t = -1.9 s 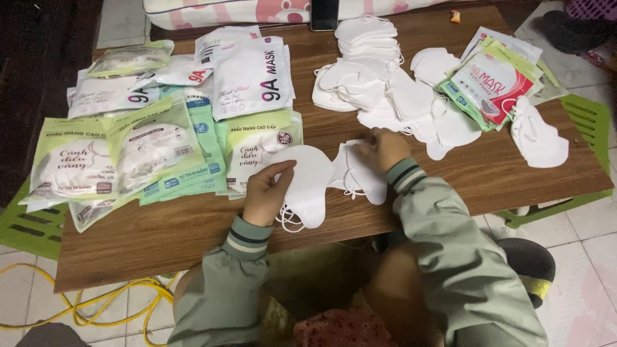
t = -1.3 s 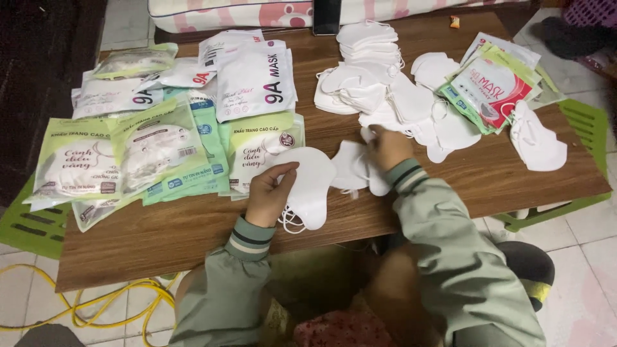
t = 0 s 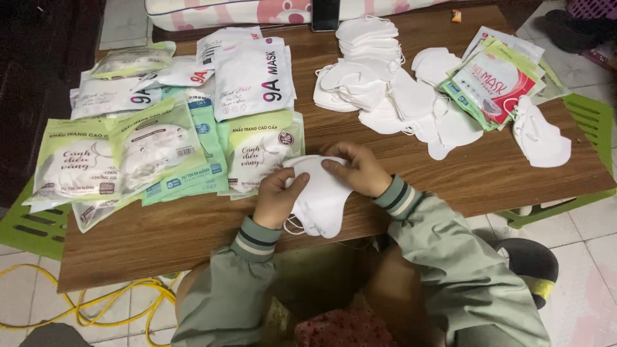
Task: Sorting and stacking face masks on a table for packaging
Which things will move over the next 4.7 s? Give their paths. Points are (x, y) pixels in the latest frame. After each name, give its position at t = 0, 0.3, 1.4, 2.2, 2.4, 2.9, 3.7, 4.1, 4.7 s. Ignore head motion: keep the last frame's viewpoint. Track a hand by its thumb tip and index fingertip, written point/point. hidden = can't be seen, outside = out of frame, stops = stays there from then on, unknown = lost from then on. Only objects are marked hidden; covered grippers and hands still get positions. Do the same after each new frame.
thick stack of white masks: (318, 195) (315, 193) (289, 176) (318, 192) (320, 189) (314, 189) (304, 183) stops
small stack of white masks: (412, 96) (412, 96) (412, 96) (412, 96) (412, 96) (412, 96) (414, 91) (435, 65) (394, 164)
white folded mask: hidden hidden (343, 158) (321, 183) (325, 181) (315, 192) hidden hidden hidden
left hand: (305, 173)/(306, 172) (302, 175)/(293, 154) (273, 166)/(273, 155) (306, 174)/(312, 177) (304, 172)/(305, 171) (299, 166)/(304, 166) (284, 170)/(290, 161) stops
right hand: (323, 161)/(324, 158) (318, 162)/(319, 157) (360, 152)/(362, 144) (334, 157)/(333, 145) (342, 151)/(338, 144) (327, 160)/(325, 159) (404, 118)/(412, 95) (448, 95)/(453, 82) (404, 131)/(404, 118)

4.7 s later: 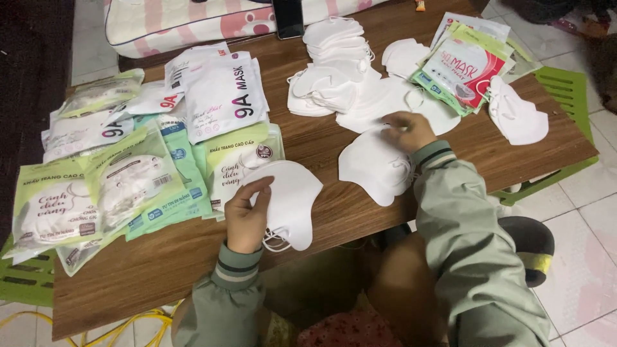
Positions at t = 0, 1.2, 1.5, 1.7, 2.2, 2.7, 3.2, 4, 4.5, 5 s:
thick stack of white masks: (289, 200) (301, 212) (303, 215) (302, 210) (293, 201) (294, 201) (292, 200) (292, 203) (291, 201) (303, 202)
small stack of white masks: (376, 166) (378, 157) (378, 157) (378, 157) (377, 158) (380, 152) (360, 161) (357, 164) (352, 165) (352, 165)
white folded mask: hidden hidden hidden hidden hidden hidden hidden hidden (361, 156) (317, 202)
left hand: (266, 190)/(270, 179) (294, 195)/(288, 182) (287, 194)/(289, 189) (276, 190)/(281, 184) (257, 189)/(257, 172) (267, 191)/(266, 177) (268, 191)/(271, 181) (270, 191)/(272, 181) (270, 190)/(272, 180) (279, 188)/(278, 182)
right hand: (382, 131)/(380, 117) (297, 203)/(288, 183) (300, 188)/(292, 167) (312, 170)/(308, 150) (373, 155)/(391, 123) (381, 140)/(392, 108) (360, 140)/(354, 119) (351, 160)/(363, 127) (361, 135)/(362, 126) (308, 170)/(309, 164)

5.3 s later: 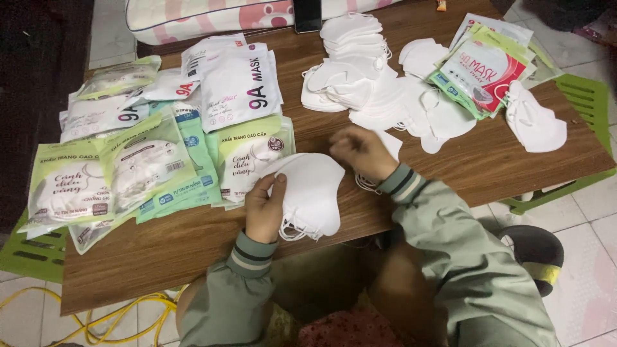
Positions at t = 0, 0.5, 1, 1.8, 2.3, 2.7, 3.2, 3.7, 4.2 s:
small stack of white masks: (383, 151) (383, 151) (383, 151) (383, 151) (383, 151) (383, 151) (375, 169) (381, 169) (388, 170)
white folded mask: hidden hidden (372, 158) (355, 175) (321, 196) hidden hidden hidden hidden
white folded mask: hidden hidden hidden hidden hidden hidden hidden (385, 161) (369, 171)
right hand: (330, 152)/(331, 141) (365, 158)/(375, 126) (375, 158)/(374, 127) (349, 146)/(348, 141) (316, 163)/(317, 160) (364, 162)/(369, 124) (372, 168)/(384, 132) (389, 146)/(391, 131) (371, 136)/(373, 127)

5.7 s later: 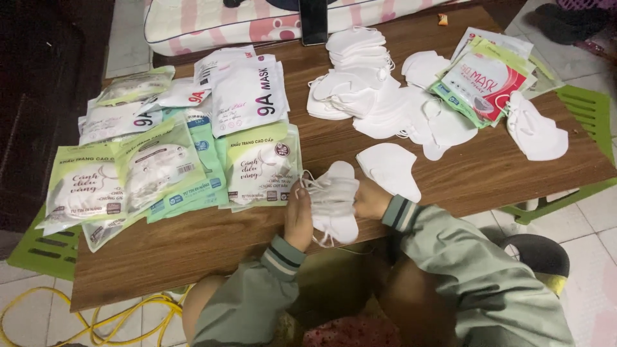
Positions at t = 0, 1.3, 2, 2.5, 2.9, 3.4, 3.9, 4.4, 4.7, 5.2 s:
thick stack of white masks: (332, 202) (297, 183) (279, 184) stops
left hand: (299, 185)/(302, 172) (292, 162)/(271, 152) (262, 145)/(284, 161) (264, 147)/(286, 157) (262, 151)/(281, 156) (260, 150)/(285, 149) (257, 144)/(282, 147) (251, 149)/(272, 154) stops
right hand: (329, 204)/(325, 184) (302, 178)/(306, 141) (305, 178)/(297, 150) (305, 185)/(296, 155) (303, 188)/(295, 154) (307, 181)/(296, 172) (304, 181)/(304, 145) (305, 178)/(297, 168) stops

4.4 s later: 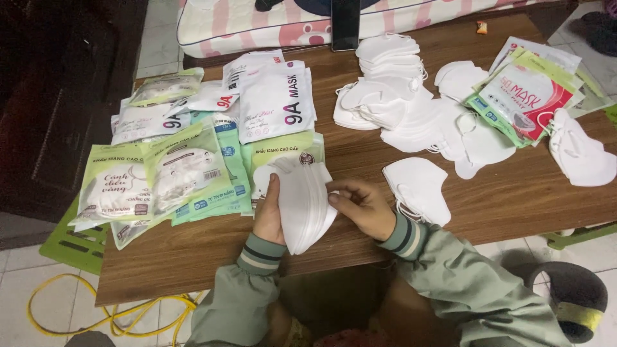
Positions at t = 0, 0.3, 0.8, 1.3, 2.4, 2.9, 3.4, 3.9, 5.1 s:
right hand: (331, 196)/(323, 185) (331, 198)/(325, 185) (332, 194)/(323, 184) (334, 192)/(326, 182) (335, 191)/(324, 184) (330, 196)/(326, 170) (330, 204)/(325, 192) (333, 200)/(326, 187) (330, 203)/(326, 186)

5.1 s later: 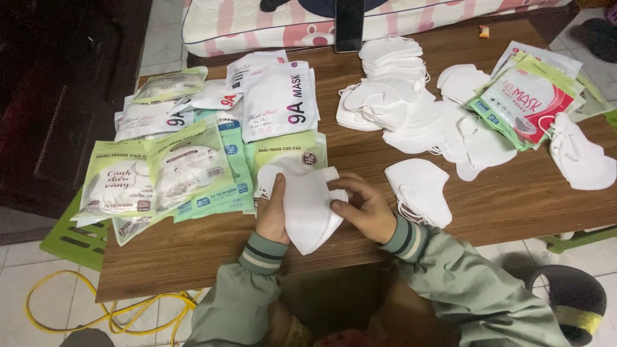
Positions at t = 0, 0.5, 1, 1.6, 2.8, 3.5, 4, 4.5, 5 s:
thick stack of white masks: (309, 204) (309, 204) (312, 204) (278, 195) (281, 196) (280, 197) (330, 212) (434, 135) (429, 134)
teal mask packet: (495, 122) (495, 122) (495, 122) (495, 122) (529, 96) (372, 179) (381, 178) (381, 178) (361, 176)
red and white mask packet: (526, 103) (526, 103) (526, 103) (526, 103) (554, 98) (527, 113) stops
left hand: (282, 169)/(295, 172) (282, 175)/(294, 174) (304, 184)/(294, 174) (267, 180)/(272, 165) (266, 185)/(274, 168) (263, 184)/(266, 165) (326, 205)/(307, 185) (401, 221)/(388, 186) (382, 214)/(385, 180)
right hand: (332, 203)/(328, 187) (337, 194)/(329, 185) (330, 197)/(327, 173) (461, 134)/(457, 123) (506, 130)/(530, 110) (354, 196)/(348, 168) (347, 212)/(345, 198) (446, 150)/(453, 135) (441, 145)/(450, 131)

